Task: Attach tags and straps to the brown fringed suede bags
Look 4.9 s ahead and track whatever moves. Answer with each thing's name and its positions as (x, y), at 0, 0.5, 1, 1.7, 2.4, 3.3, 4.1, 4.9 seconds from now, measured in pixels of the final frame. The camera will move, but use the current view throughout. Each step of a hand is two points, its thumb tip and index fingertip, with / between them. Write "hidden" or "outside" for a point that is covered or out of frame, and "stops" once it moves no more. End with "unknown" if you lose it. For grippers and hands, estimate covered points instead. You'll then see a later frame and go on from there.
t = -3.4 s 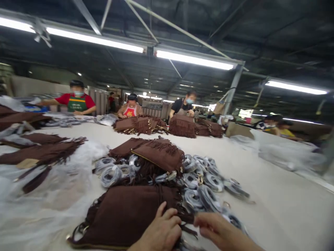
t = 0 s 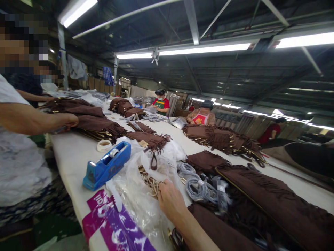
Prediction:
brown fringed suede bag: (224, 234) (224, 234) outside outside outside outside outside outside
brown paper tag with string: (151, 184) (155, 190) outside hidden hidden hidden hidden hidden
right hand: (161, 190)/(158, 192) (167, 189)/(167, 195) outside unknown

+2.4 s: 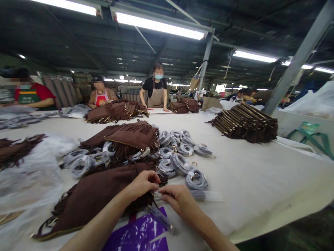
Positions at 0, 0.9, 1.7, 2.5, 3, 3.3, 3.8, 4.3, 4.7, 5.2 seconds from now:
left hand: (158, 189)/(159, 185) (157, 190)/(155, 194) (150, 190)/(151, 197) (151, 195)/(157, 193) (151, 194)/(156, 187) (150, 195)/(156, 187) (150, 195)/(155, 187) (149, 191)/(153, 189) (149, 186)/(150, 190) (148, 175)/(148, 179)
right hand: (163, 198)/(156, 199) (160, 190)/(156, 193) (162, 201)/(160, 206) (162, 190)/(161, 193) (161, 193)/(161, 200) (159, 192)/(159, 200) (157, 191)/(158, 200) (155, 189)/(154, 198) (155, 189)/(154, 197) (151, 183)/(151, 187)

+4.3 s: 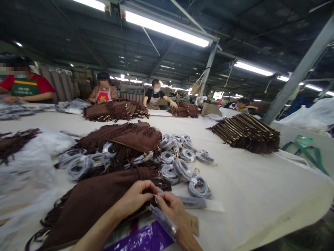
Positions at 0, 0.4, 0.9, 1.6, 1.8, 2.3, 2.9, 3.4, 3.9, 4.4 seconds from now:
brown fringed suede bag: (97, 208) (98, 206) (96, 204) (96, 204) (97, 204) (96, 203) (98, 203) (103, 200) (103, 198) (101, 203)
brown paper tag with string: (193, 224) (192, 224) hidden hidden hidden (175, 215) (169, 198) (164, 186) (158, 189) (157, 196)
left hand: (152, 199)/(157, 197) (153, 193)/(154, 197) (152, 181)/(151, 185) (156, 195)/(158, 198) (156, 195)/(155, 198) (154, 193)/(153, 195) (150, 184)/(147, 184) (150, 182)/(146, 183) (153, 182)/(148, 187) (153, 189)/(153, 186)
right hand: (158, 197)/(156, 206) (159, 197)/(157, 205) (155, 190)/(155, 195) (156, 188)/(155, 191) (156, 188)/(156, 189) (156, 193)/(157, 190) (172, 207)/(161, 187) (161, 187)/(163, 189) (160, 183)/(158, 187) (154, 183)/(152, 181)

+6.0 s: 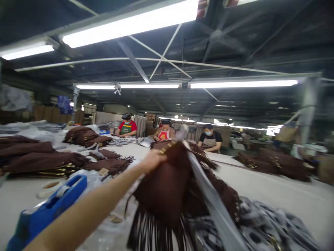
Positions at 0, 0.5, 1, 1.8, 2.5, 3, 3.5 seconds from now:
brown fringed suede bag: (217, 188) (217, 188) (213, 181) (220, 224) (234, 245) outside (224, 250)

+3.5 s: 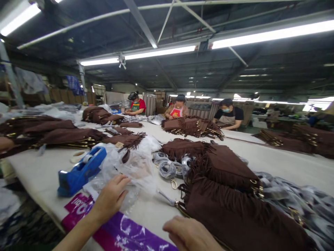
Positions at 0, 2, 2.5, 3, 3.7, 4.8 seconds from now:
left hand: (124, 189)/(132, 182) outside outside outside outside outside

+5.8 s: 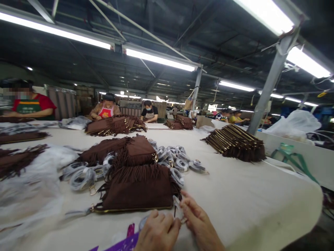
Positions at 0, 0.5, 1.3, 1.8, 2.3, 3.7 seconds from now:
coiled plastic-wrapped strap: (151, 224) (174, 235) (174, 224) stops
left hand: (178, 228)/(180, 226) (131, 195)/(133, 199) (126, 181)/(129, 182) (147, 206)/(150, 210) (155, 186)/(164, 182) (159, 186)/(166, 181)
right hand: (182, 204)/(181, 211) (166, 202)/(167, 210) (149, 188)/(148, 195) (158, 192)/(156, 199) (170, 184)/(165, 186) (169, 183)/(169, 187)

